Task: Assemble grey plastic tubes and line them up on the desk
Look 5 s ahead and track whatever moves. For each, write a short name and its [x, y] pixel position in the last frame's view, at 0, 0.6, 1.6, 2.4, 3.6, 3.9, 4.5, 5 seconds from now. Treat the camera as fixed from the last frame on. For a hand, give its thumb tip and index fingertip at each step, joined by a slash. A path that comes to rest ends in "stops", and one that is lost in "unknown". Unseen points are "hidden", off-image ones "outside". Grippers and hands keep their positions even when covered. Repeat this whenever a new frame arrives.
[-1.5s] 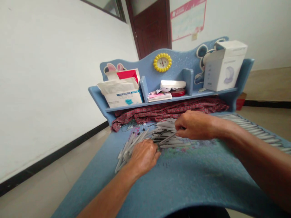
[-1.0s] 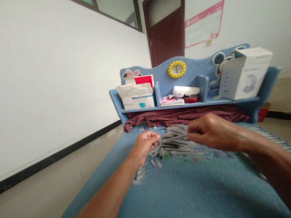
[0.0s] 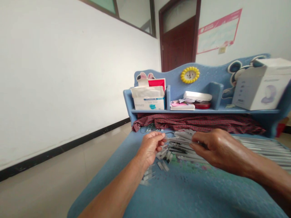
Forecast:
grey plastic pen tube: [181, 141] [173, 143] [217, 144] [286, 160] hidden hidden hidden hidden
grey plastic pen tube: hidden hidden hidden hidden hidden hidden [188, 160] [179, 151]
left hand: [167, 135]/[164, 136] [164, 135]/[162, 134] [177, 136]/[174, 139] [179, 142]/[176, 142] [174, 150]/[172, 155] [175, 151]/[174, 157] [183, 163]/[183, 165] [177, 154]/[177, 156]
right hand: [194, 145]/[203, 153] [190, 154]/[188, 160] [237, 146]/[231, 147] outside [210, 160]/[207, 160] [210, 163]/[209, 164] [195, 161]/[200, 166] [200, 161]/[198, 160]

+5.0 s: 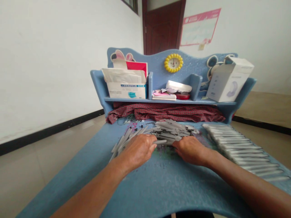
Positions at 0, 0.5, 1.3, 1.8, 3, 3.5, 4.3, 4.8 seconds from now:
grey plastic pen tube: [159, 142] [160, 145] [164, 143] [153, 133] [163, 139] [164, 142] [165, 142] [166, 146]
left hand: [156, 146]/[156, 148] [157, 148]/[156, 151] [162, 150]/[162, 156] [159, 131]/[160, 130] [161, 146]/[162, 147] [161, 148]/[163, 151] [163, 150]/[163, 152] [163, 153]/[164, 153]
right hand: [178, 149]/[176, 149] [185, 151]/[183, 154] [177, 144]/[178, 148] [172, 142]/[171, 144] [179, 137]/[173, 139] [177, 141]/[171, 141] [176, 140]/[171, 142] [175, 145]/[175, 150]

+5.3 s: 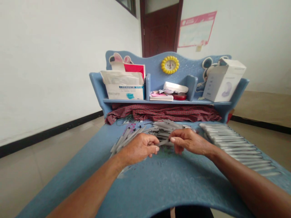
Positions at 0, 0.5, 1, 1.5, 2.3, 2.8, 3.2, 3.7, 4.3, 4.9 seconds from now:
grey plastic pen tube: [163, 143] [163, 145] [164, 145] [164, 145] [164, 142] [157, 144] [159, 141] [173, 133] [224, 136] [175, 162]
left hand: [160, 151]/[160, 152] [161, 152]/[160, 153] [160, 153]/[161, 153] [161, 153]/[160, 154] [158, 142]/[157, 146] [155, 136]/[154, 143] [155, 143]/[155, 141] [156, 138]/[156, 143] [158, 145]/[158, 148] [140, 156]/[144, 159]
right hand: [169, 141]/[172, 146] [168, 142]/[174, 147] [168, 143]/[172, 147] [169, 142]/[174, 150] [168, 137]/[176, 148] [170, 137]/[178, 147] [166, 139]/[169, 135] [188, 136]/[186, 137] [236, 137]/[233, 138] [190, 169]/[190, 172]

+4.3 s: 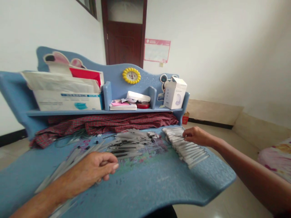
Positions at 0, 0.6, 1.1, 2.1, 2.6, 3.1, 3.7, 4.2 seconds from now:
grey plastic pen tube: [179, 140] [136, 179] [122, 182] [126, 177] [125, 172] [122, 171] [123, 177] [129, 169]
clear pen cap: hidden [96, 188] [103, 179] [114, 161] [115, 165] [112, 166] [114, 172] [121, 166]
left hand: [117, 165]/[118, 168] [91, 188]/[97, 190] unknown
right hand: [186, 139]/[185, 140] [150, 181]/[151, 184] [136, 185]/[139, 188] [137, 188]/[136, 193] [137, 183]/[135, 187] [132, 184]/[135, 188] [134, 187]/[136, 190] [141, 176]/[142, 176]

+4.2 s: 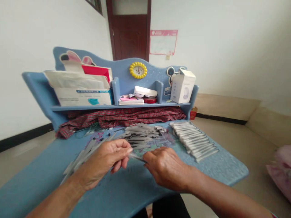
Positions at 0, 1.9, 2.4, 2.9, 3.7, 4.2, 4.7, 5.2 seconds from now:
left hand: [134, 148]/[130, 156] [94, 172]/[92, 176] [97, 179]/[104, 178] [106, 173]/[107, 178] [112, 171]/[106, 174] [112, 169]/[108, 174] [113, 163]/[110, 168] [116, 163]/[116, 168]

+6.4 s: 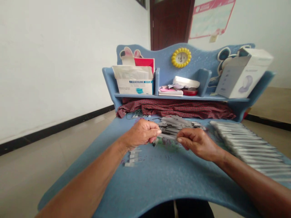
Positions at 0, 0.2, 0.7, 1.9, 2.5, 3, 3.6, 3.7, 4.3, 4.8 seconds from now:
grey plastic pen tube: [168, 137] [168, 138] [170, 134] [162, 134] [157, 130] [157, 130] [160, 132] [161, 131] [164, 120] [156, 121]
left hand: [162, 132]/[158, 139] [163, 134]/[156, 143] [161, 139]/[163, 142] [153, 137]/[154, 138] [149, 134]/[150, 134] [149, 134]/[149, 134] [152, 135]/[152, 135] [153, 134]/[152, 135] [161, 132]/[162, 130] [158, 128]/[158, 125]
right hand: [178, 139]/[181, 146] [175, 140]/[178, 145] [180, 132]/[181, 139] unknown

